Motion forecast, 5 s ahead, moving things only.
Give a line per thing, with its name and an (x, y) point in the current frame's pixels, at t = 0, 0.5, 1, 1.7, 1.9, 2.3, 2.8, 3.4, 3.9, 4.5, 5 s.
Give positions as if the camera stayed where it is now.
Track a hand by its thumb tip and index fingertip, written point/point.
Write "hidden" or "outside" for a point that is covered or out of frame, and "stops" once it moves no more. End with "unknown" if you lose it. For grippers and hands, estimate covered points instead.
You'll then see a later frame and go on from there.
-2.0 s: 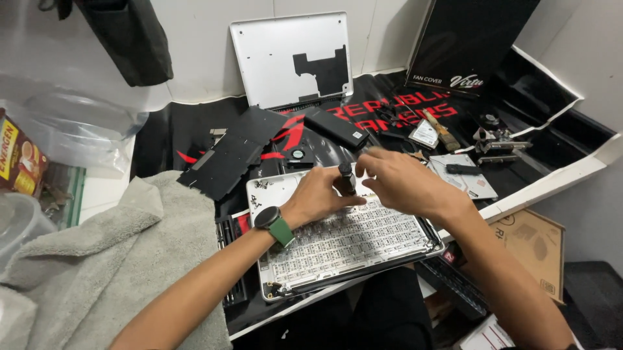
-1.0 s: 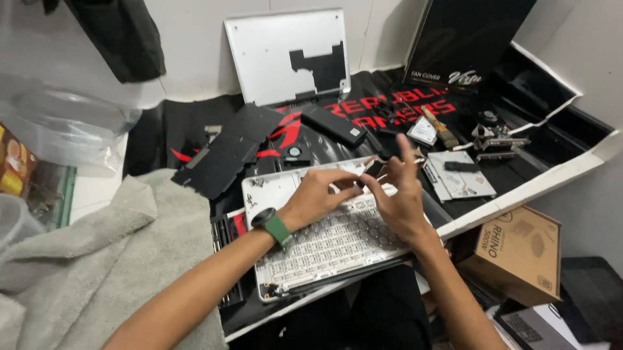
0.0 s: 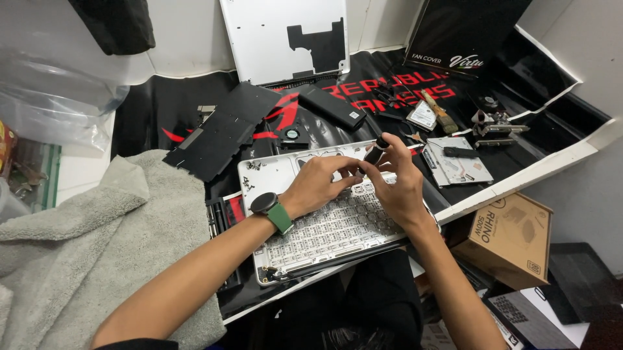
black and white precision screwdriver: (372, 157) (369, 157) (372, 157) (343, 130) (331, 123) (334, 131) (315, 118) (338, 129) (391, 163) (394, 202) (390, 205)
left hand: (360, 180)/(363, 165) (359, 179)/(362, 165) (358, 180)/(364, 167) (350, 149)/(348, 142) (341, 142)/(341, 135) (347, 150)/(347, 144) (328, 137)/(330, 129) (347, 149)/(343, 141) (366, 181)/(365, 158) (265, 212)/(252, 215) (251, 206)/(246, 217)
right hand: (368, 162)/(391, 133) (363, 161)/(382, 132) (367, 161)/(386, 133) (370, 164)/(362, 143) (349, 176)/(352, 146) (353, 166)/(355, 149) (361, 149)/(355, 137) (376, 126)/(371, 111) (377, 167)/(407, 121) (401, 193)/(413, 165) (400, 193)/(414, 166)

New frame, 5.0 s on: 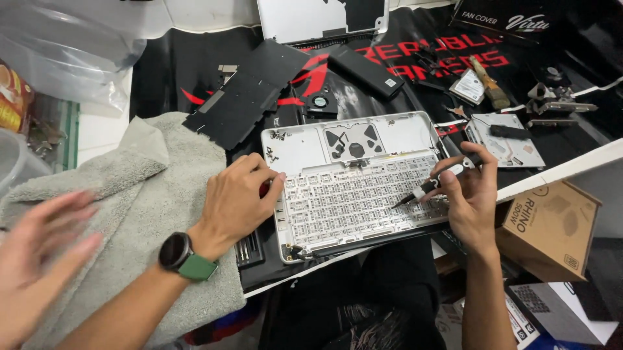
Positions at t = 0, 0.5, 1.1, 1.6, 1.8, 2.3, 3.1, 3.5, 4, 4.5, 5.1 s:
black and white precision screwdriver: (432, 184) (435, 180) (436, 180) (438, 179) (437, 179) (432, 177) (439, 181) (469, 188) (454, 173) (440, 178) (426, 190)
left hand: (280, 176)/(273, 186) (285, 177)/(283, 176) (296, 195)/(294, 167) (264, 199)/(261, 168) (144, 203)/(127, 167) (160, 214)/(178, 212) (308, 183)/(302, 170) (309, 184)/(302, 176) (310, 181)/(299, 175) (311, 181)/(310, 176) (311, 181)/(311, 176)
right hand: (447, 171)/(467, 141) (449, 169)/(467, 140) (449, 170)/(469, 141) (450, 168)/(467, 144) (450, 164)/(467, 144) (441, 167)/(461, 140) (455, 169)/(473, 140) (472, 185)/(508, 144) (460, 167)/(488, 129) (446, 174)/(479, 135) (428, 189)/(458, 147)

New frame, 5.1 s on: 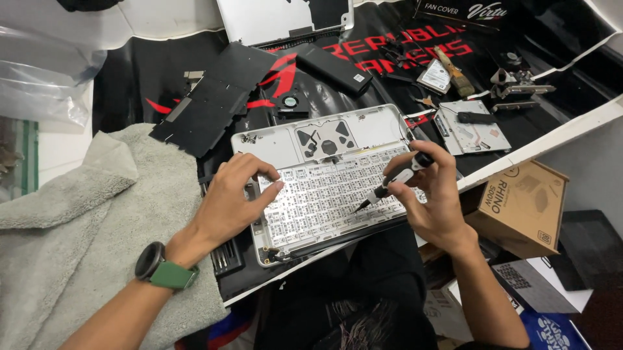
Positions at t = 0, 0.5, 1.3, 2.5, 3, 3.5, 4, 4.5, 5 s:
black and white precision screwdriver: (391, 184) (374, 185) (412, 129) (390, 146) (410, 160) (409, 153) (397, 158) (403, 169) (412, 186)
right hand: (393, 183)/(416, 140) (376, 188)/(397, 143) (405, 136)/(427, 89) (364, 146)/(359, 149) (400, 157)/(406, 135) (404, 160)/(414, 133) (392, 162)/(402, 135) (400, 173)/(408, 144) (408, 195)/(409, 166)

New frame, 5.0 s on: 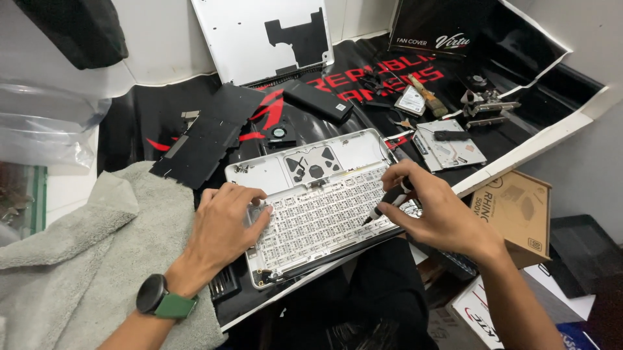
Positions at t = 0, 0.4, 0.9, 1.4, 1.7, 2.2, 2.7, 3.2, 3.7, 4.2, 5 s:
black and white precision screwdriver: (388, 201) (401, 198) (374, 167) (378, 177) (388, 181) (390, 182) (370, 184) (355, 188) (361, 167) (316, 171) (407, 192)
right hand: (386, 209)/(384, 182) (400, 204)/(399, 177) (368, 168)/(375, 149) (374, 178)/(381, 161) (384, 185)/(389, 166) (386, 187)/(392, 164) (367, 193)/(373, 161) (351, 198)/(357, 174) (356, 175)/(360, 155) (322, 195)/(309, 159) (404, 193)/(411, 168)

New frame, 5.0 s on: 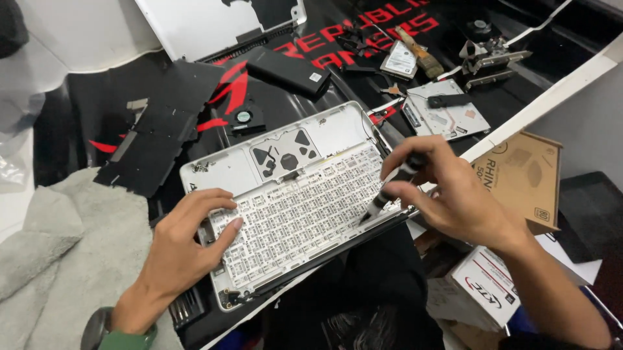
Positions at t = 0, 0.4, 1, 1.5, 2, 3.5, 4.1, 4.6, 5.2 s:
black and white precision screwdriver: (391, 188) (404, 189) (397, 193) (387, 199) (377, 206) (361, 198) (347, 176) (332, 154) (238, 127)
left hand: (240, 224)/(235, 207) (233, 219)/(230, 204) (236, 221)/(232, 205) (237, 222)/(233, 208) (237, 219)/(233, 205) (374, 223)/(371, 200) (380, 228)/(382, 195) (369, 185)/(365, 174) (286, 161)/(280, 140)
right hand: (388, 189)/(395, 157) (401, 199)/(406, 166) (394, 201)/(398, 173) (357, 215)/(397, 209) (424, 199)/(375, 212) (365, 219)/(349, 184) (439, 224)/(358, 219) (379, 213)/(365, 184) (355, 136)/(358, 137)

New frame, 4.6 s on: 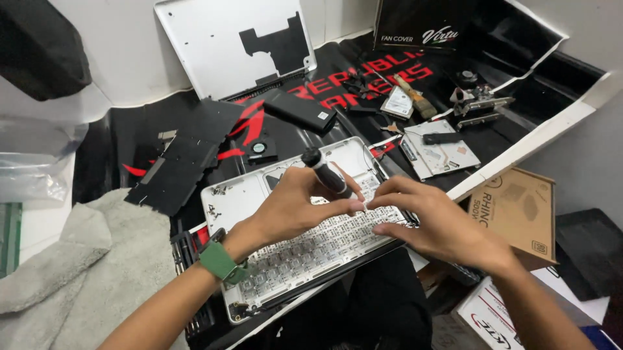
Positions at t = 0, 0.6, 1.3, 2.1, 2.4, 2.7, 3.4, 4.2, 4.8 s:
black and white precision screwdriver: (333, 181) (256, 157) (230, 190) (325, 180) (358, 176) (365, 177) (361, 181) (358, 192) (356, 191)
left hand: (363, 208)/(361, 199) (294, 186)/(290, 169) (252, 206)/(253, 203) (289, 261)/(297, 232) (295, 274)/(306, 242) (296, 273)/(308, 242) (296, 273)/(308, 243) (295, 275)/(306, 244) (304, 266)/(308, 247)
right hand: (375, 236)/(363, 209) (355, 168)/(357, 168) (333, 155)/(329, 152) (318, 198)/(325, 152) (354, 183)/(354, 145) (361, 184)/(360, 147) (357, 186)/(355, 147) (363, 201)/(358, 189) (347, 189)/(382, 188)

